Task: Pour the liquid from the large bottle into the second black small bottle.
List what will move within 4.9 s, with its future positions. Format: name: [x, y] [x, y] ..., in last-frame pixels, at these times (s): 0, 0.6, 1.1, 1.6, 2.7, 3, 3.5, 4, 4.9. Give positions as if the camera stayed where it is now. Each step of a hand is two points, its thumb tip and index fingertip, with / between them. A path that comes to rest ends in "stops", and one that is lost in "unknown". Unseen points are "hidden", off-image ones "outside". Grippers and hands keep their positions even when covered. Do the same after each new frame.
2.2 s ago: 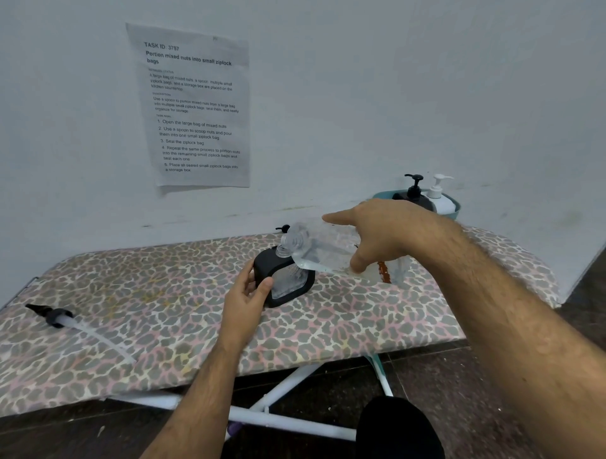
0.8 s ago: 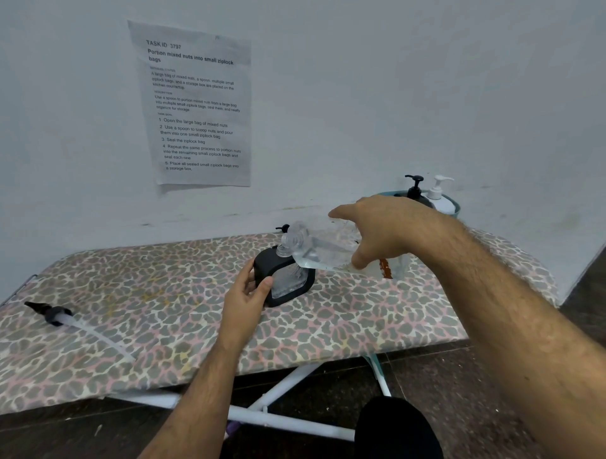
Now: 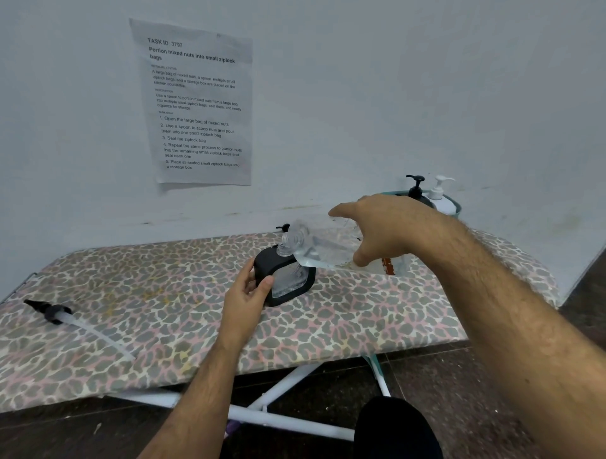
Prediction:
large clear plastic bottle: [343, 243] [342, 242] [342, 239] [342, 237] [340, 234] [340, 233] stops
right hand: [351, 256]/[326, 204] [353, 254]/[326, 203] [353, 250]/[325, 202] [352, 247]/[324, 200] [352, 241]/[322, 200] [353, 239]/[322, 199] [356, 236]/[323, 199] [357, 233]/[332, 200] [361, 218]/[327, 197]

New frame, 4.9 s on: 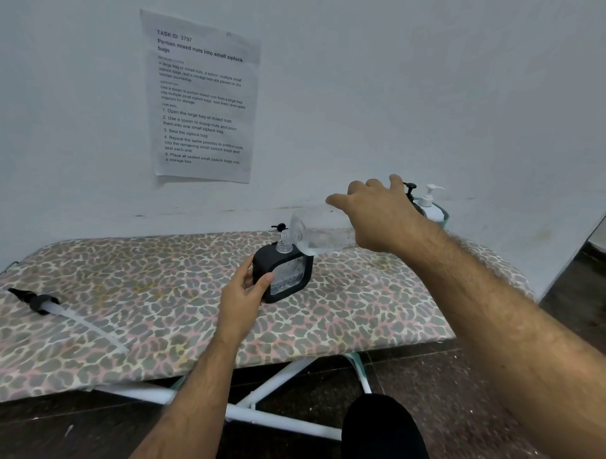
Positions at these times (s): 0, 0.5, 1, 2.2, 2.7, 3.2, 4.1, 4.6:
large clear plastic bottle: [341, 228] [342, 226] [340, 225] [330, 214] [328, 208] [321, 208] [315, 203] [312, 202]
right hand: [363, 218]/[331, 197] [362, 217]/[330, 194] [360, 216]/[327, 193] [350, 203]/[321, 185] [349, 196]/[318, 184] [337, 187]/[312, 181] [324, 181]/[304, 179] [318, 182]/[300, 179]

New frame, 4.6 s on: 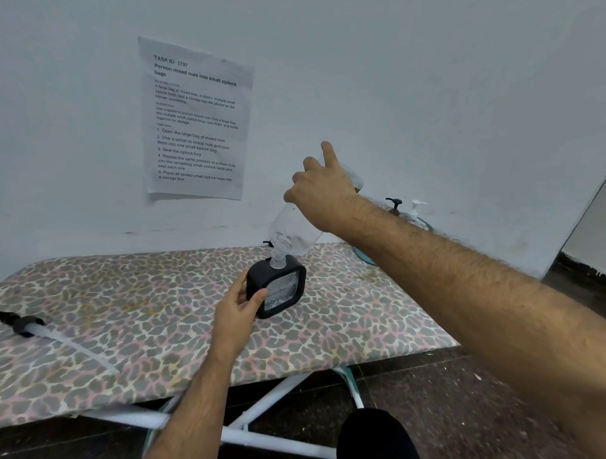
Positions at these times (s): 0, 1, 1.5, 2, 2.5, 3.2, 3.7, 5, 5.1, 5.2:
large clear plastic bottle: [305, 219] [292, 219] [288, 219] [286, 221] [288, 221] [330, 237] [336, 252] [383, 268] stops
right hand: [310, 199]/[293, 196] [296, 200]/[283, 198] [292, 200]/[278, 199] [289, 200]/[277, 196] [290, 200]/[278, 198] [355, 225]/[324, 209] [361, 262]/[342, 229] [368, 284]/[400, 268] stops

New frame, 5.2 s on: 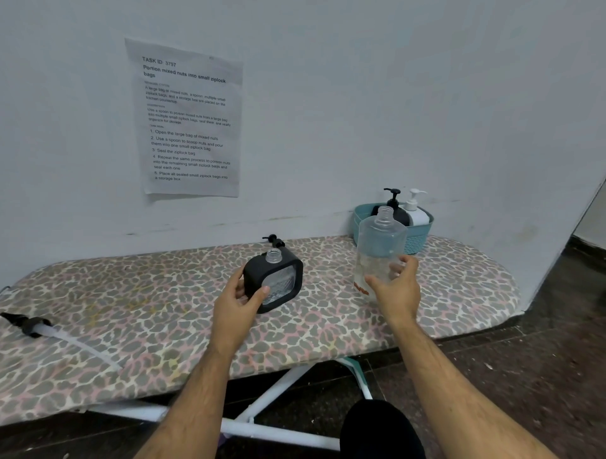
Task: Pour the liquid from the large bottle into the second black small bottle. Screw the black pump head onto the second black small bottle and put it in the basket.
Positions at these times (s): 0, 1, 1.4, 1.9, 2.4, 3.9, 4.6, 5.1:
black pump head with short tube: [276, 241] [276, 241] [276, 241] [276, 241] [276, 241] [286, 186] [272, 237] [276, 246]
right hand: [365, 274]/[397, 257] [355, 273]/[413, 251] [307, 267]/[325, 242] [289, 241]/[300, 238] [275, 241]/[288, 235] [281, 194]/[280, 186] [269, 246]/[269, 235] [269, 257]/[274, 247]

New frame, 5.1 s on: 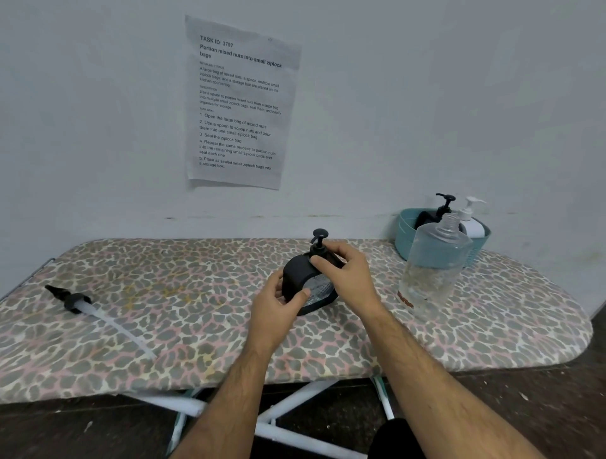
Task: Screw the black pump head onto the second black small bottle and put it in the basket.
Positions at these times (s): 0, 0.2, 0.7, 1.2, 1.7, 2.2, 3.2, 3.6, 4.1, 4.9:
left hand: [307, 287]/[293, 267] [308, 287]/[293, 269] [308, 288]/[291, 269] [308, 288]/[289, 267] [308, 288]/[289, 266] [309, 287]/[289, 263] [310, 271]/[299, 249] stops
right hand: [313, 257]/[317, 247] [310, 256]/[324, 236] [311, 252]/[325, 221] [315, 253]/[323, 213] [326, 251]/[331, 206] [320, 258]/[314, 248] [315, 253]/[308, 246] [309, 251]/[322, 251] [306, 255]/[312, 248] [307, 252]/[312, 251]

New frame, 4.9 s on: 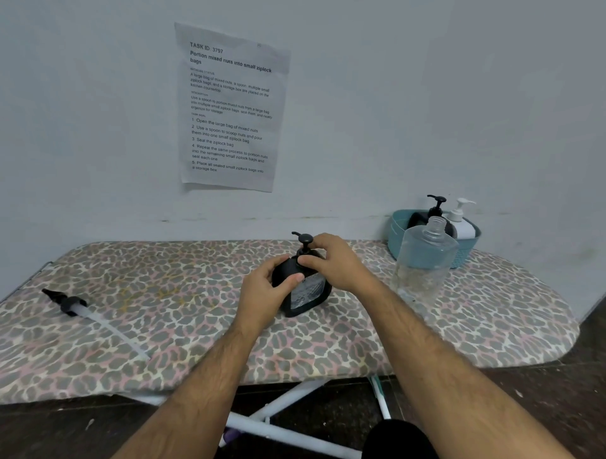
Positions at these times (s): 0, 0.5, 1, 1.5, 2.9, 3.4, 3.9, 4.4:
small black square bottle with clear window: [302, 286] [299, 288] [304, 285] [328, 225] [426, 203] [419, 214] [412, 221] [413, 222]
black pump head with short tube: [305, 246] [307, 246] [308, 247] [330, 180] [439, 173] [424, 193] [415, 204] [418, 208]
left hand: [300, 275]/[290, 254] [302, 274]/[291, 254] [303, 285]/[291, 254] [314, 213]/[310, 187] [413, 173]/[423, 182] [407, 194]/[416, 201] [411, 217]/[407, 211] [415, 232]/[412, 214]
right hand: [297, 255]/[302, 254] [296, 251]/[311, 257] [311, 265]/[305, 252] [347, 212]/[342, 187] [423, 198]/[444, 193] [411, 217]/[430, 212] [408, 221]/[423, 223] [426, 228]/[428, 227]

